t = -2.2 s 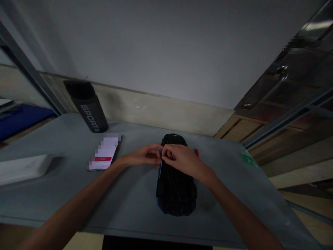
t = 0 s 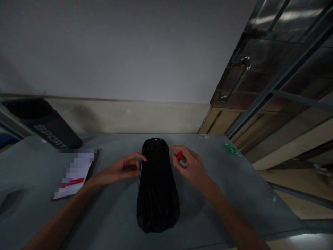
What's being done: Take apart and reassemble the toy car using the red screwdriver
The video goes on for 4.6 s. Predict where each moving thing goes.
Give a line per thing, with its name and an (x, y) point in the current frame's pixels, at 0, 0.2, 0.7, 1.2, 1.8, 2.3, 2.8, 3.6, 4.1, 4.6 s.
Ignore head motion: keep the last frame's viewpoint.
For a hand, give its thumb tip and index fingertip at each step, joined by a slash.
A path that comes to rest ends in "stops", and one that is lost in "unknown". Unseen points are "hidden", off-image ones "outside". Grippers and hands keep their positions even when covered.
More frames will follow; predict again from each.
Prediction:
red screwdriver: (178, 157) (180, 159) (180, 156) (179, 158) (179, 157) (180, 157) (178, 158) (171, 157) stops

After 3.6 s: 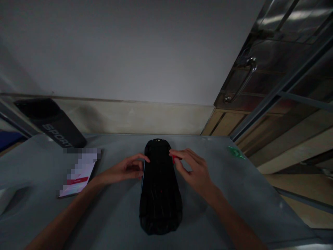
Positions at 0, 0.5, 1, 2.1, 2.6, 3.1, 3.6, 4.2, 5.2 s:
red screwdriver: (175, 158) (177, 158) (177, 159) (176, 157) (175, 154) (153, 159) hidden hidden hidden
left hand: (143, 174)/(149, 164) (143, 174)/(149, 164) (144, 174)/(149, 164) (144, 175)/(149, 164) (143, 176)/(149, 164) (142, 177)/(148, 164) (142, 177)/(149, 163) (142, 175)/(144, 169) (143, 175)/(144, 171)
right hand: (175, 159)/(168, 155) (174, 159)/(173, 154) (174, 160)/(172, 157) (171, 153)/(167, 151) (167, 154)/(168, 156) (141, 160)/(145, 166) (138, 157)/(140, 158) (139, 159)/(139, 158) (137, 160)/(138, 160)

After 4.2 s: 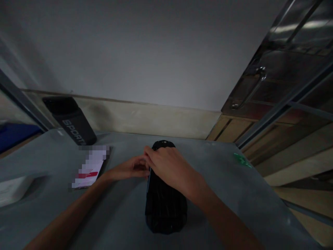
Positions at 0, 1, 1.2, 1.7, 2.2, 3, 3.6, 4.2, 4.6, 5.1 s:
red screwdriver: hidden hidden hidden hidden hidden hidden hidden (152, 162) (152, 161) (159, 149)
right hand: (148, 158)/(147, 158) (146, 159)/(146, 159) (146, 161)/(145, 160) (147, 162)/(145, 161) (149, 163)/(147, 162) (146, 158)/(149, 158) (150, 160)/(150, 158) (150, 164)/(145, 160) (149, 161)/(147, 158) (153, 144)/(157, 150)

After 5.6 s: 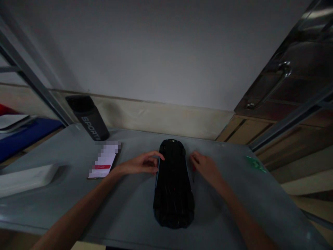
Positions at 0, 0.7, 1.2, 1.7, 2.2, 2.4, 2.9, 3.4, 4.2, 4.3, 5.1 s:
left hand: (158, 172)/(163, 162) (155, 152)/(155, 157) (151, 155)/(158, 152) (144, 163)/(154, 160) (144, 163)/(152, 162) (144, 162)/(152, 162) (146, 161)/(155, 163) stops
right hand: (191, 158)/(191, 163) (189, 158)/(186, 158) stops

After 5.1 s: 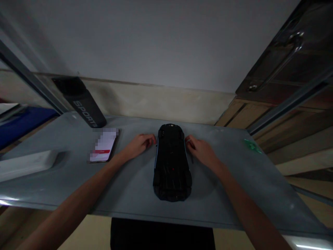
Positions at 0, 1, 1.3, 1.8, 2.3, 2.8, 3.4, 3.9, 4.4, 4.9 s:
red screwdriver: hidden (200, 136) (193, 140) (193, 139) (191, 140) (191, 140) (192, 138) (190, 138) (190, 142) (192, 141)
left hand: (146, 145)/(154, 146) (146, 146)/(154, 148) (146, 146)/(154, 148) (148, 145)/(154, 147) (155, 148)/(156, 148) stops
right hand: (189, 145)/(185, 143) (200, 135)/(204, 131) (193, 140)/(194, 138) (191, 141)/(191, 136) (191, 142)/(191, 137) (187, 142)/(191, 135) (190, 142)/(190, 133) (188, 142)/(187, 130) (186, 143)/(183, 133) (188, 143)/(185, 132)

